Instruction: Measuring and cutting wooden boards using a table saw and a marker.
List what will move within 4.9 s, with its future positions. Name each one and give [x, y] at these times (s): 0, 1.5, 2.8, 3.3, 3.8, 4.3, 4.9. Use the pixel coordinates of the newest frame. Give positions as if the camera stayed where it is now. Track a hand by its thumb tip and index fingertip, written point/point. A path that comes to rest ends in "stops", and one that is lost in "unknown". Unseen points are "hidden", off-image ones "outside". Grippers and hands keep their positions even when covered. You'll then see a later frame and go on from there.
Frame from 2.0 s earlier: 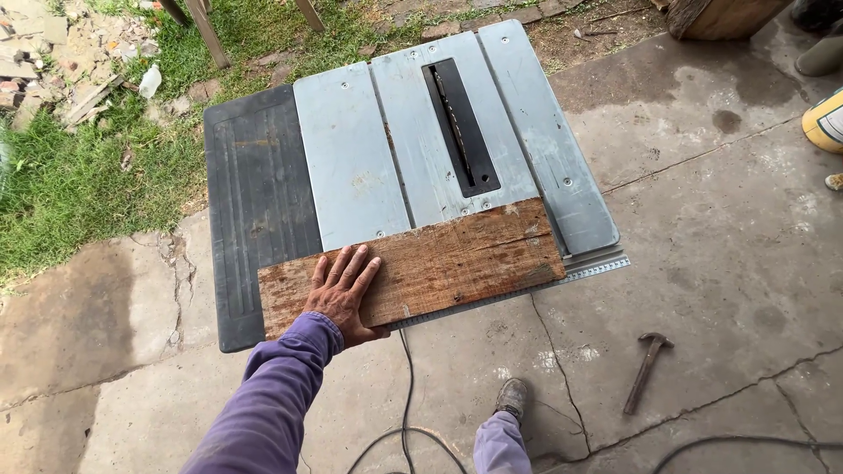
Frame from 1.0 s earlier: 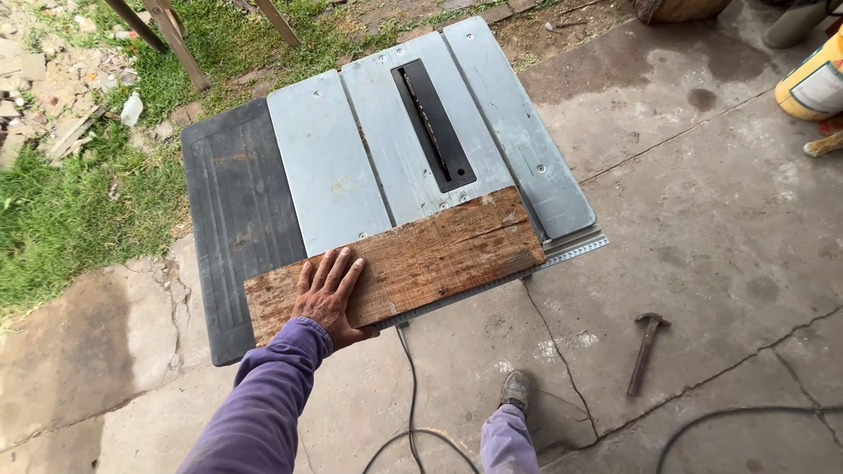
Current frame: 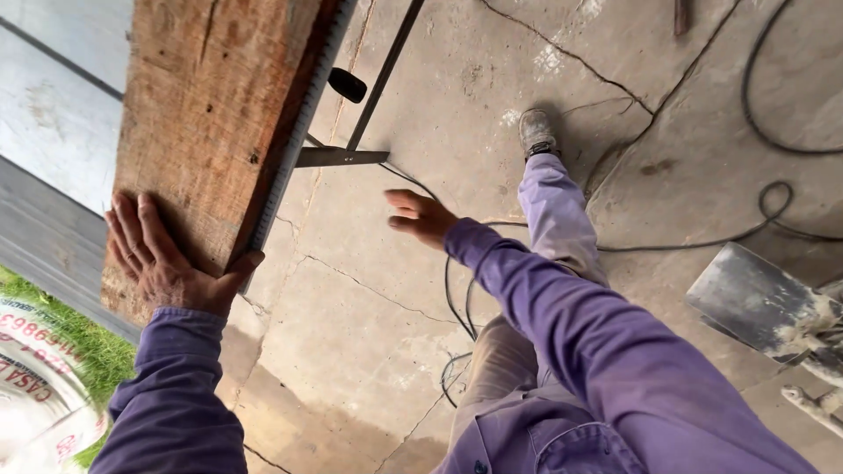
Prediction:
weathered wooden board: [204, 138] [212, 132] [157, 183] [208, 186] [135, 84] [120, 79] [96, 45]
left hand: [255, 256]/[141, 198] [255, 274]/[135, 212] [243, 276]/[121, 212] [200, 292]/[169, 321] [141, 244]/[98, 269] [185, 250]/[69, 236] [163, 228]/[50, 221]
right hand: [391, 228]/[387, 197] [329, 195]/[322, 174] [302, 63]/outside [346, 55]/outside outside outside outside

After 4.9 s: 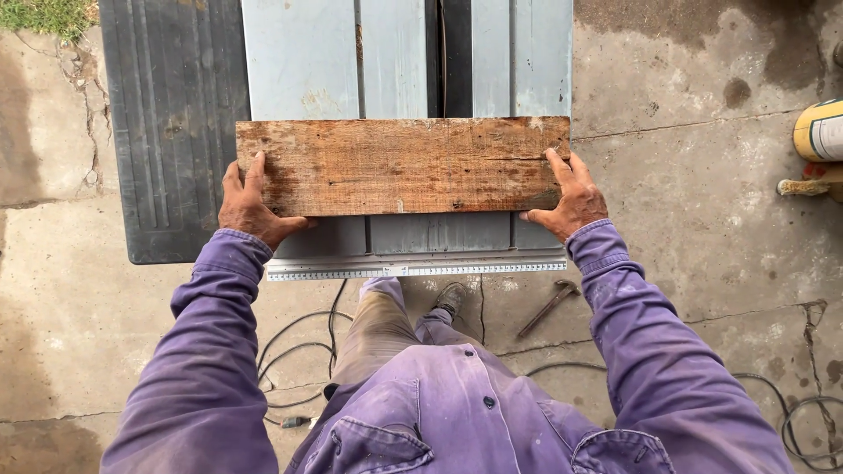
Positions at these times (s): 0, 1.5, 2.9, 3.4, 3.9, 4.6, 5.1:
weathered wooden board: [403, 166] [400, 148] [399, 139] [398, 136] [397, 128] [396, 109] [396, 99]
left hand: [307, 225]/[259, 152] [303, 207]/[257, 131] [334, 201]/[354, 104] [334, 194]/[354, 99] [334, 185]/[354, 90] [339, 175]/[354, 73] [337, 164]/[353, 60]
right hand: [529, 216]/[548, 151] [527, 197]/[548, 133] [511, 190]/[485, 120] [511, 185]/[485, 115] [511, 178]/[485, 107] [496, 169]/[486, 89] [490, 158]/[486, 78]

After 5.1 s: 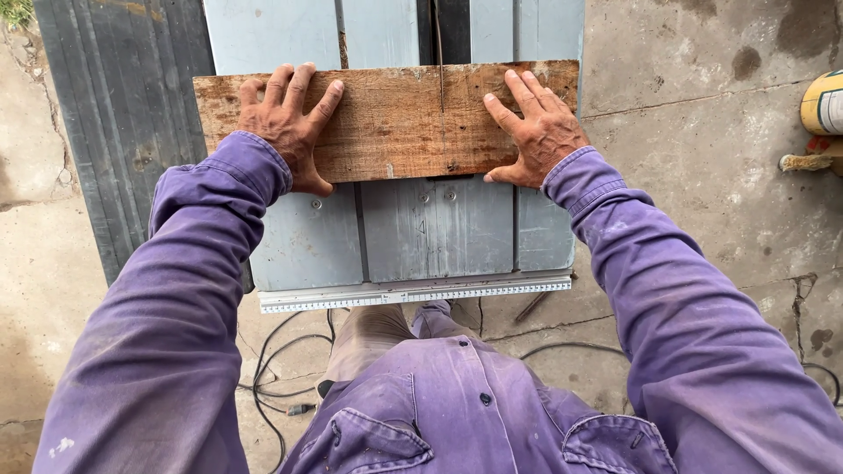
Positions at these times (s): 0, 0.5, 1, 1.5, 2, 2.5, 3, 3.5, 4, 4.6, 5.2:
weathered wooden board: [387, 124] [385, 114] [385, 107] [385, 98] [384, 91] [382, 84] [382, 90] [383, 83] [381, 68] [281, 57] [290, 176]
short wooden offcut: hidden hidden hidden hidden hidden hidden hidden hidden hidden [520, 2] [539, 108]
left hand: [327, 195]/[337, 83] [325, 186]/[337, 73] [322, 179]/[337, 65] [321, 171]/[335, 55] [321, 165]/[334, 49] [321, 159]/[334, 40] [321, 162]/[334, 43] [319, 161]/[332, 40] [319, 146]/[331, 23] [301, 143]/[273, 20] [307, 250]/[265, 158]
right hand: [491, 182]/[487, 98] [488, 174]/[487, 88] [487, 169]/[487, 80] [487, 159]/[487, 71] [486, 156]/[487, 65] [486, 150]/[487, 57] [488, 154]/[492, 37] [487, 147]/[490, 34] [489, 132]/[492, 16] [497, 106]/outside [531, 318]/[533, 321]

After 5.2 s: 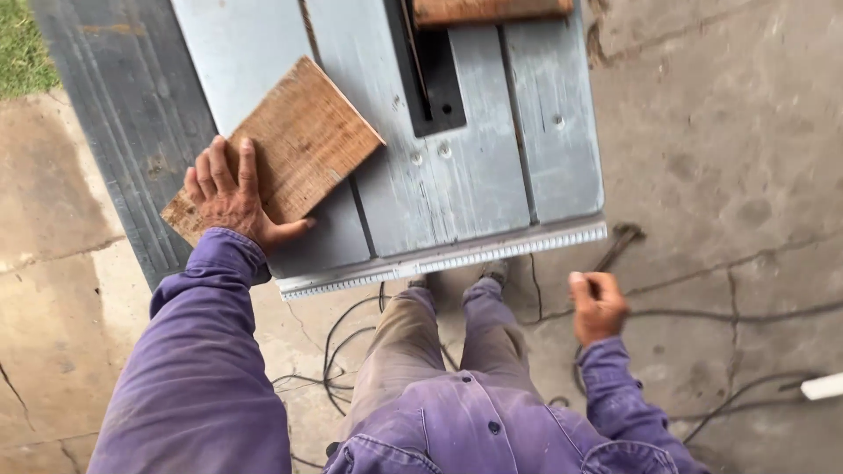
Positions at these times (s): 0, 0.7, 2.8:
weathered wooden board: [274, 155] [286, 162] [256, 164]
right hand: [573, 277]/[577, 280] [396, 277]/[405, 256] [648, 225]/[635, 224]

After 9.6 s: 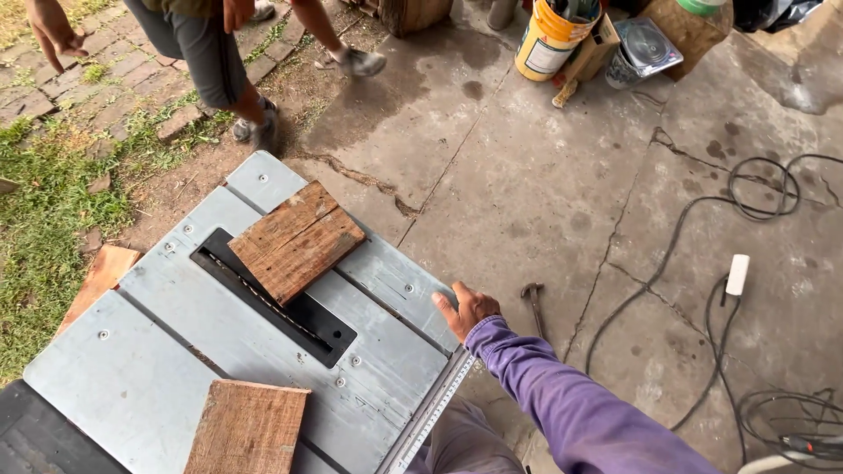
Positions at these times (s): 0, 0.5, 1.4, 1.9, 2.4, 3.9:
right hand: [437, 297]/[456, 302] [437, 297]/[455, 301] [440, 293]/[461, 300] [444, 288]/[463, 294] [446, 286]/[464, 289] [445, 282]/[466, 286]

